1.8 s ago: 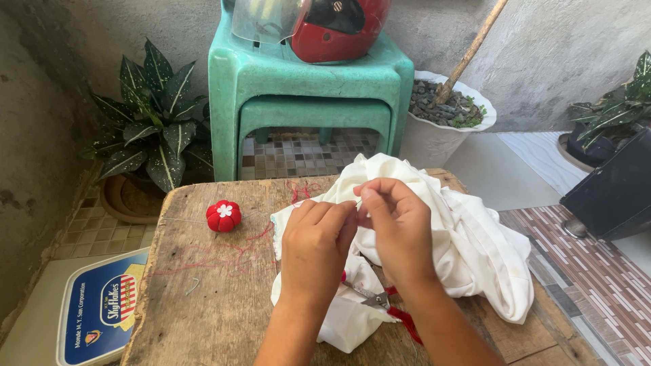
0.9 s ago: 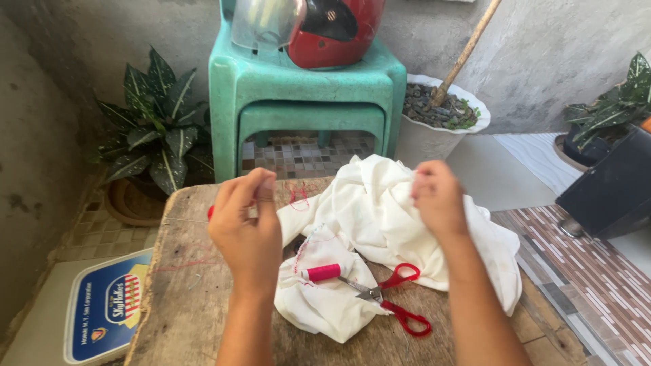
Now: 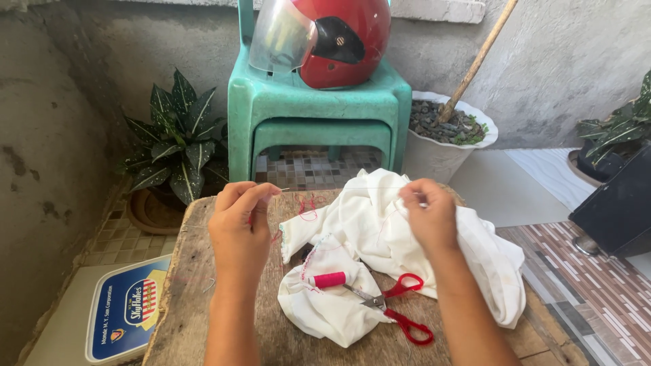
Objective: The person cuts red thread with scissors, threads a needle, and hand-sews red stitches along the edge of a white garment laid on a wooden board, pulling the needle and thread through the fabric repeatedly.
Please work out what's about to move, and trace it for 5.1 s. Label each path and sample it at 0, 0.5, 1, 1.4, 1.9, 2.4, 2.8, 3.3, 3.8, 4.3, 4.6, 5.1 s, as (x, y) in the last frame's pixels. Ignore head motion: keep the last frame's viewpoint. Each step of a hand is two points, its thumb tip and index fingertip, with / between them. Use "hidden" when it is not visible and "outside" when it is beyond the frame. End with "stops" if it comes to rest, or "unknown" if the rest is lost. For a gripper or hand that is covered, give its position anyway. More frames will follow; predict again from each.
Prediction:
length of red thread: (346, 188) (337, 216) (357, 230) (325, 205) (319, 204) (304, 191) (313, 192) (328, 214) (334, 212) (352, 196) (359, 206) (342, 190)
sewing needle: (284, 189) (332, 204) (321, 200) (322, 196) (316, 193) (225, 181) (213, 185) (328, 208) hidden hidden hidden hidden
left hand: (267, 195)/(274, 188) (314, 211)/(322, 203) (305, 204)/(311, 197) (307, 201)/(313, 196) (301, 197)/(305, 191) (216, 185)/(219, 179) (205, 190)/(208, 185) (308, 218)/(320, 209) (351, 223)/(330, 192) (231, 203)/(245, 217) (220, 205)/(235, 216) (190, 209)/(205, 214)
right hand: (403, 191)/(406, 190) (356, 212)/(353, 211) (383, 199)/(383, 184) (349, 217)/(343, 199) (338, 220)/(328, 201) (374, 202)/(366, 214) (405, 189)/(394, 199) (342, 220)/(338, 213) (344, 203)/(340, 200) (467, 150)/(471, 151) (498, 153)/(502, 157) (456, 163)/(458, 164)

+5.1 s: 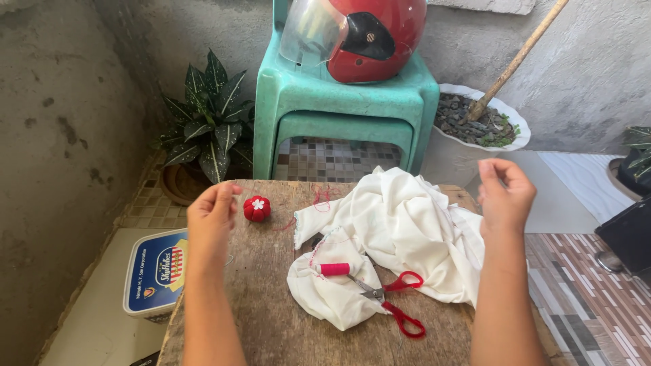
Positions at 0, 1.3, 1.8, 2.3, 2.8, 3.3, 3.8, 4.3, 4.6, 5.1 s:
length of red thread: (366, 181) (402, 208) (398, 236) (386, 219) (388, 193) (389, 187) (371, 187) (359, 196) (368, 213) (358, 219)
left hand: (227, 185)/(240, 191) (399, 220)/(401, 204) (389, 214)/(388, 214) (369, 196)/(373, 200) (310, 191)/(311, 199) (267, 175)/(268, 180) (227, 175)/(233, 180) (261, 187)/(257, 187) (328, 200)/(328, 184) (353, 218)/(354, 213)
right hand: (482, 164)/(484, 166) (425, 191)/(416, 191) (410, 195)/(404, 197) (403, 199)/(397, 198) (473, 180)/(470, 180) (531, 181)/(533, 185) (520, 184)/(519, 188) (459, 181)/(459, 179) (391, 187)/(390, 184) (364, 202)/(363, 205)

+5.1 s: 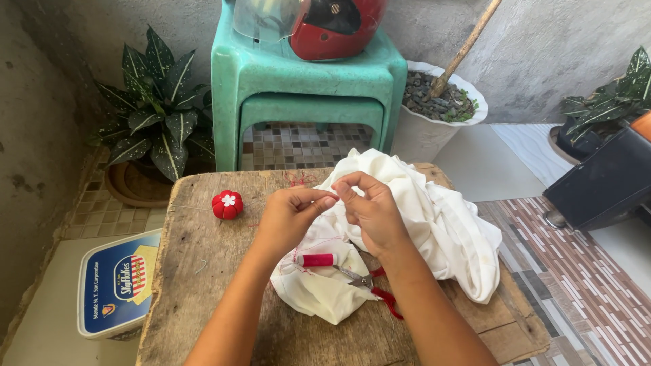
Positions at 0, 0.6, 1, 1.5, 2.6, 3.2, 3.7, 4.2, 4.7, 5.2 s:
spool of red thread: (317, 260) (317, 260) (317, 260) (317, 260) (317, 260) (317, 260) (317, 260) (317, 260) (308, 243) (305, 241)
length of red thread: (337, 203) (355, 174) (348, 181) (345, 206) (335, 204) (336, 210) (337, 217) (357, 190) (354, 193) (365, 214)
sewing needle: hidden hidden hidden hidden (353, 189) (347, 195) (386, 189) (424, 183) (462, 177) (439, 176)
left hand: (331, 203)/(331, 197) (270, 178)/(274, 177) (250, 180)/(249, 177) (346, 215)/(342, 202) (314, 203)/(310, 201) (327, 219)/(323, 201) (332, 214)/(337, 228) (284, 196)/(290, 210) (270, 204)/(269, 208) (325, 216)/(323, 197)
right hand: (341, 185)/(340, 188) (414, 163)/(412, 167) (430, 162)/(429, 164) (346, 194)/(344, 196) (358, 187)/(356, 190) (352, 193)/(349, 196) (361, 189)/(357, 192) (437, 165)/(437, 169) (456, 165)/(455, 168) (430, 166)/(429, 170)

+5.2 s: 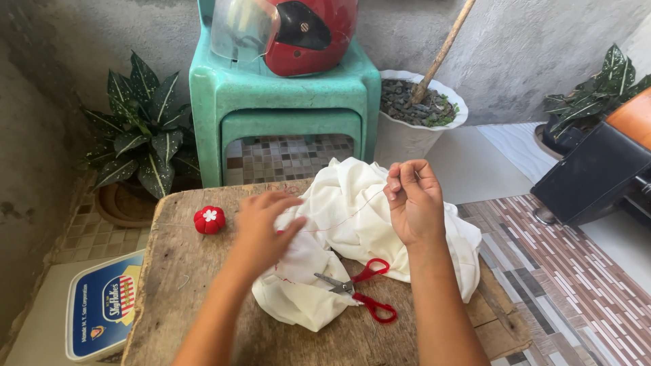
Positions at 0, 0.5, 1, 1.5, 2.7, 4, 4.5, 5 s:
length of red thread: (346, 218) (366, 206) (365, 206) (368, 208) (347, 211) (348, 208) (324, 217) (352, 208)
sewing needle: (417, 175) (423, 175) (445, 181) hidden hidden hidden hidden hidden
left hand: (305, 223)/(302, 203) (344, 227)/(344, 222) (316, 226)/(317, 228) (364, 218)/(366, 210) (261, 216)/(262, 219) (281, 205)/(290, 211) (300, 215)/(306, 224) (287, 212)/(294, 221)
right hand: (407, 166)/(407, 169) (415, 166)/(415, 170) (438, 167)/(436, 171) (378, 183)/(374, 188) (424, 172)/(427, 173) (422, 173)/(423, 173) (353, 201)/(353, 202) (419, 174)/(421, 174)

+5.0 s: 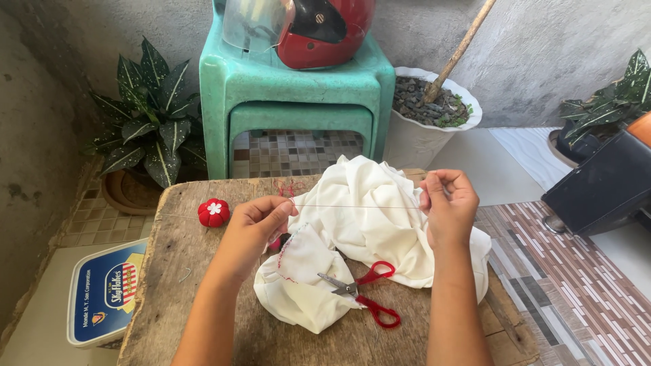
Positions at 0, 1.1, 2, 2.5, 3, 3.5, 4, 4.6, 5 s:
spool of red thread: (279, 242) (300, 251) (316, 282) (301, 254) (294, 257) stops
length of red thread: (356, 206) (356, 208) (339, 206) (361, 213) (329, 213) (349, 191) (391, 188) (389, 189) (407, 183)
left hand: (290, 207)/(297, 216) (294, 211)/(300, 222) (306, 217)/(311, 227) (302, 218)/(307, 228) (295, 219)/(298, 225) (284, 217)/(274, 193) (362, 203)/(364, 212) (322, 225)/(320, 183) (365, 189)/(366, 205)
right hand: (427, 175)/(429, 175) (440, 175)/(442, 173) (394, 190)/(393, 189) (424, 182)/(427, 181) (358, 209)/(357, 205) (430, 168)/(431, 159) (434, 150)/(433, 147) (443, 149)/(443, 145) (458, 149)/(461, 147)

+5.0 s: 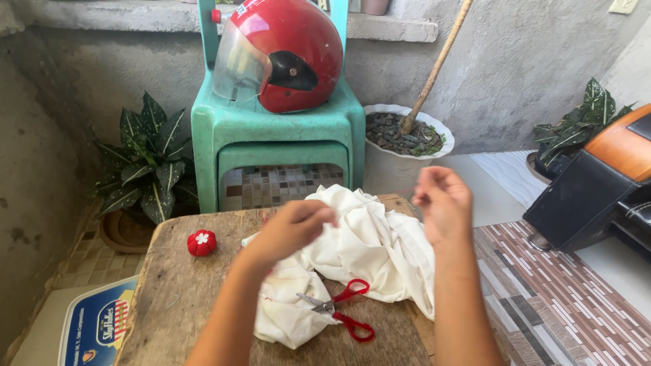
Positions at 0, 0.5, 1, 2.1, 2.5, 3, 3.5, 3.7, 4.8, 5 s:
red-handled scissors: (332, 307) (332, 307) (332, 307) (332, 307) (332, 307) (332, 307) (332, 307) (333, 310) (369, 318) (334, 298)
length of red thread: (374, 206) (342, 208) (339, 216) (347, 216) (347, 223) (354, 244) (350, 246) (343, 249) (339, 233) (334, 235)
left hand: (333, 214)/(336, 228) (317, 213)/(319, 225) (320, 219)/(324, 229) (288, 235)/(292, 246) (267, 249)/(273, 257) (265, 269)/(266, 265) (314, 267)/(315, 262) (305, 257)/(305, 250) (286, 239)/(286, 229) (287, 240)/(284, 220)
right hand: (420, 174)/(423, 171) (363, 214)/(363, 208) (356, 223)/(353, 215) (420, 190)/(416, 200) (439, 193)/(435, 203) (432, 198)/(428, 205) (388, 235)/(399, 213) (360, 317)/(355, 291) (379, 339)/(379, 320) (352, 318)/(339, 310)

